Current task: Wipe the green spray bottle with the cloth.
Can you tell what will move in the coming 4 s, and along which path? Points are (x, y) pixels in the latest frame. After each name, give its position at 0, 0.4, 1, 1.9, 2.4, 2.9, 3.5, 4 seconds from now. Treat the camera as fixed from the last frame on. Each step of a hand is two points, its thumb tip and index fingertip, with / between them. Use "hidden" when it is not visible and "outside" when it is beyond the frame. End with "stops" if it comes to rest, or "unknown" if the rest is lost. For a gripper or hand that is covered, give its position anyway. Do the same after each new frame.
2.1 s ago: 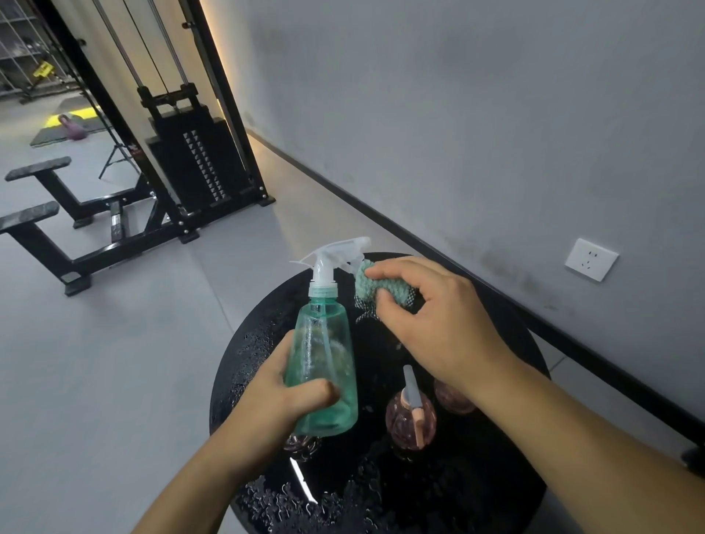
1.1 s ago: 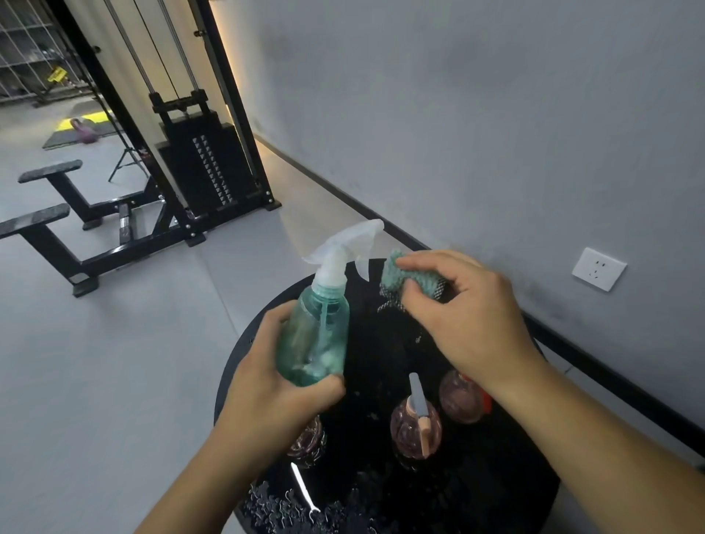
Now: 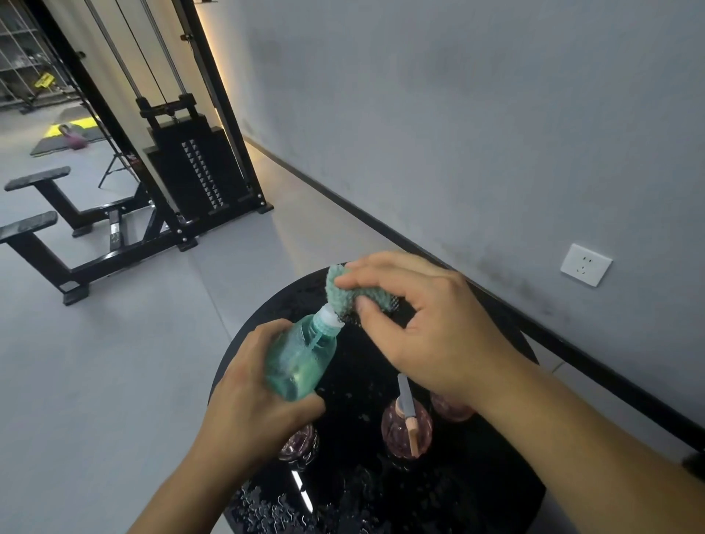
green spray bottle: (303, 355) (305, 354) (308, 353) (298, 333) (307, 326) (309, 332) (320, 344) (341, 360)
mint green cloth: (355, 293) (355, 294) (393, 274) (407, 280) (405, 283) (404, 284) (403, 282) (401, 271)
left hand: (320, 412)/(302, 333) (321, 413)/(303, 333) (322, 412)/(305, 337) (299, 371)/(309, 332) (324, 363)/(325, 326) (318, 350)/(330, 334) (309, 376)/(330, 373) (348, 389)/(344, 347)
right hand: (370, 296)/(345, 276) (367, 299)/(345, 281) (398, 280)/(381, 259) (409, 283)/(396, 263) (406, 286)/(393, 268) (407, 288)/(393, 270) (406, 286)/(392, 267) (401, 275)/(394, 252)

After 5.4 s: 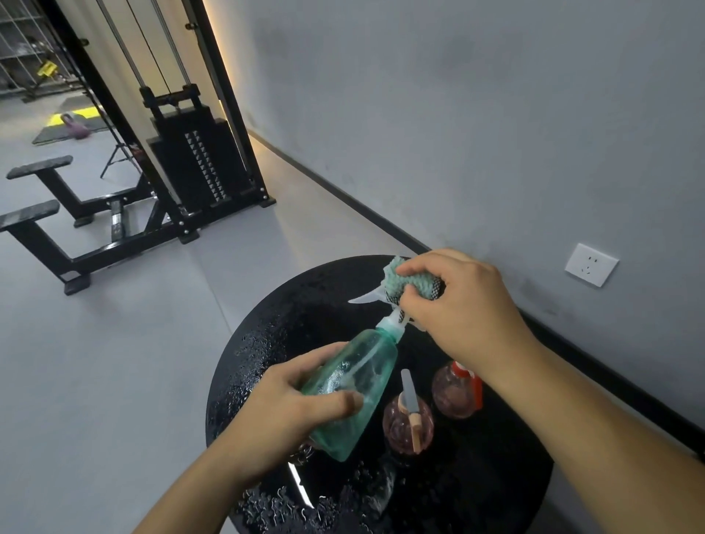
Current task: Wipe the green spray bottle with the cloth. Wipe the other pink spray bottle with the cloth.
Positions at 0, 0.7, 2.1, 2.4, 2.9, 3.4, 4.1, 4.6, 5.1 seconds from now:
green spray bottle: (358, 377) (359, 376) (349, 360) (337, 353) (335, 350) (331, 344) (344, 380) (345, 416) (339, 411)
mint green cloth: (409, 283) (379, 300) (407, 286) (414, 283) (404, 286) (411, 291) (434, 324) (445, 330) (445, 328)
left hand: (359, 400)/(367, 346) (369, 400)/(373, 345) (350, 391)/(350, 338) (342, 382)/(341, 332) (342, 382)/(339, 330) (342, 369)/(332, 330) (375, 409)/(344, 362) (371, 435)/(338, 395) (360, 428)/(328, 395)
right hand: (414, 286)/(398, 270) (388, 304)/(370, 286) (413, 291)/(396, 274) (420, 287)/(404, 271) (411, 293)/(394, 277) (417, 296)/(402, 281) (439, 329)/(424, 312) (452, 334)/(437, 316) (452, 331)/(437, 315)

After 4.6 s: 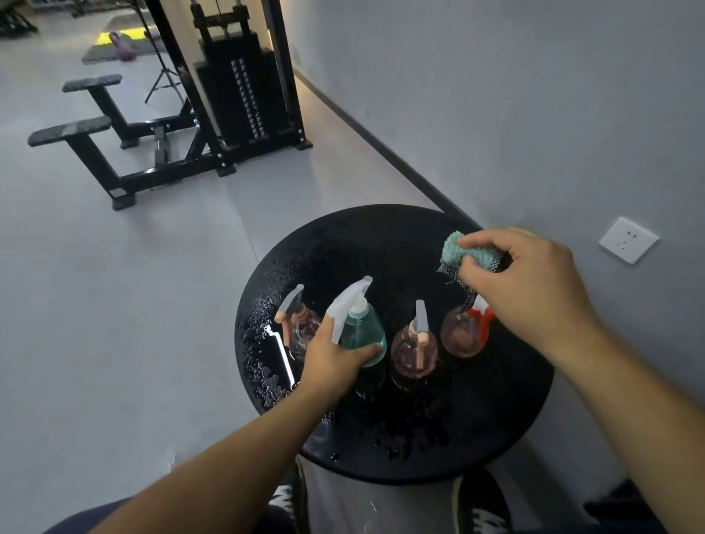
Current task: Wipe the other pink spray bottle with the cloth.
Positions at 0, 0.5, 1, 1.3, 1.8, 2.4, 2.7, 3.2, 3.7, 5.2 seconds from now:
green spray bottle: (360, 328) (354, 329) (357, 335) (357, 338) (380, 328) (363, 338) (355, 328) stops
mint green cloth: (466, 254) (466, 254) (459, 262) (471, 272) (502, 272) (502, 269) (495, 270) (496, 274) (505, 271) (374, 220)
pink spray bottle with grey and peach trigger: (414, 350) (414, 350) (414, 350) (414, 350) (414, 350) (414, 350) (414, 350) (420, 349) (420, 354) (363, 260)
left hand: (380, 349)/(356, 311) (370, 346)/(345, 315) (364, 345)/(330, 317) (350, 341)/(335, 332) (407, 331)/(389, 338) (348, 326)/(343, 352) (378, 339)/(371, 365) (421, 334)/(439, 312) (436, 350)/(419, 333) (331, 215)/(345, 222)
right hand: (472, 259)/(461, 241) (472, 257)/(461, 242) (464, 267)/(453, 249) (477, 279)/(466, 261) (507, 280)/(495, 261) (508, 272)/(498, 253) (500, 275)/(489, 257) (501, 277)/(491, 260) (509, 275)/(499, 260) (378, 220)/(370, 203)

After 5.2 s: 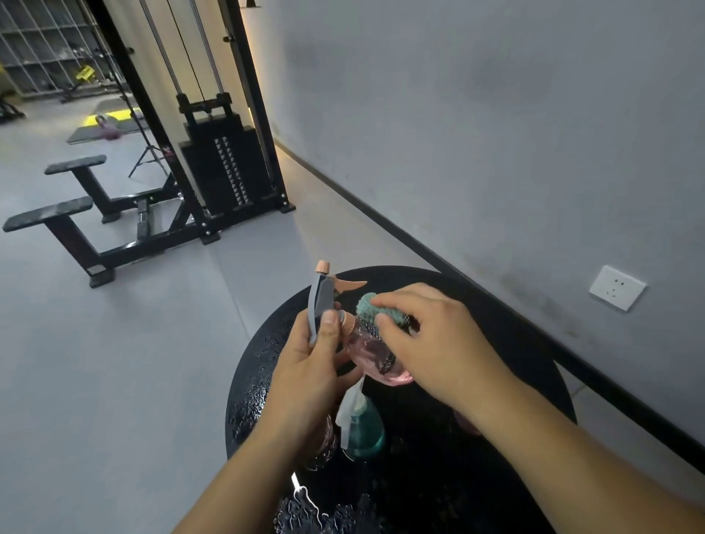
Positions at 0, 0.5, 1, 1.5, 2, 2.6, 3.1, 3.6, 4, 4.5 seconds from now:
mint green cloth: (379, 312) (401, 311) (428, 300) (404, 305) (397, 312) (420, 311) (399, 316) (430, 305) stops
pink spray bottle with grey and peach trigger: (368, 347) (371, 338) (377, 323) (381, 329) (383, 337) (378, 323) (377, 334) (374, 317) (377, 317) (385, 323)
left hand: (333, 311)/(348, 314) (334, 307)/(349, 310) (326, 298)/(347, 303) (336, 300)/(353, 315) (346, 302)/(360, 317) (328, 297)/(343, 312) (338, 299)/(356, 315) (316, 294)/(341, 305) (314, 294)/(338, 306) (328, 295)/(348, 309)
right hand: (384, 313)/(372, 293) (403, 312)/(391, 295) (432, 298)/(421, 280) (409, 313)/(399, 291) (404, 320)/(392, 304) (418, 318)/(414, 308) (401, 326)/(393, 313) (424, 313)/(419, 296) (433, 314)/(428, 299) (433, 314)/(420, 299)

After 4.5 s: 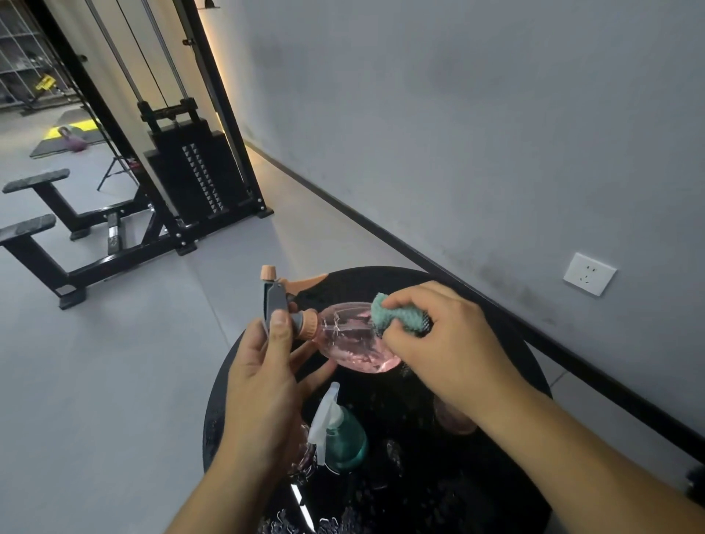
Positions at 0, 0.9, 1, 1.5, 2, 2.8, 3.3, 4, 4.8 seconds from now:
mint green cloth: (397, 315) (399, 315) (378, 317) (392, 318) (397, 311) (398, 313) (367, 328) (369, 323) (398, 318)
pink spray bottle with grey and peach trigger: (349, 335) (362, 345) (361, 348) (350, 338) (347, 333) (348, 331) (349, 345) (357, 350) (356, 336)
left hand: (284, 312)/(309, 324) (299, 321)/(317, 321) (304, 322)/(323, 324) (283, 312)/(307, 324) (293, 306)/(301, 319) (295, 313)/(315, 317) (324, 329)/(326, 324) (329, 327)/(337, 330) (318, 326)/(321, 321)
right hand: (396, 323)/(382, 309) (401, 312)/(383, 299) (384, 322)/(365, 303) (397, 324)/(380, 309) (394, 316)/(386, 300) (396, 316)/(387, 297) (374, 338)/(360, 319) (374, 330)/(360, 313) (398, 325)/(387, 308)

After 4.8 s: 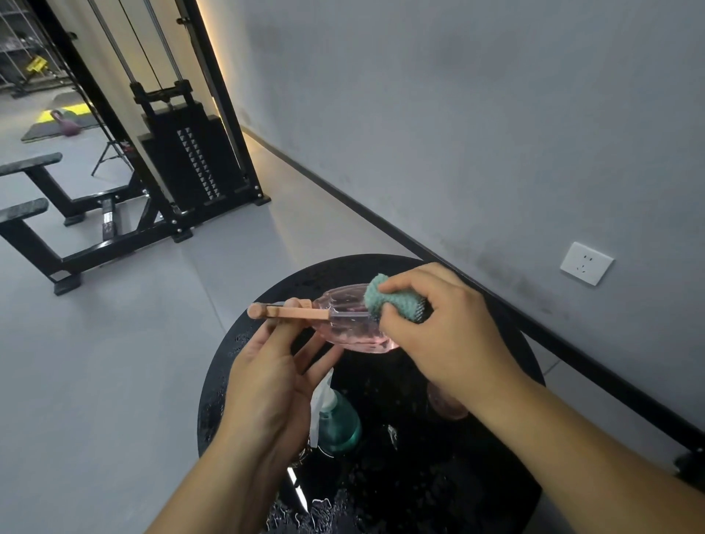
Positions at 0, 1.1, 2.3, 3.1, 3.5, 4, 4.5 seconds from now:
mint green cloth: (392, 301) (396, 298) (396, 290) (370, 305) (372, 308) (387, 306) (417, 300)
left hand: (311, 309)/(314, 304) (297, 303)/(314, 309) (317, 296)/(315, 310) (303, 302)/(321, 306) (307, 303)/(325, 315) (311, 303)/(327, 327) (291, 296)/(320, 313)
right hand: (392, 308)/(381, 291) (396, 304)/(384, 283) (396, 300)/(388, 278) (376, 313)/(363, 287) (378, 315)/(363, 295) (387, 311)/(375, 299) (407, 304)/(404, 290)

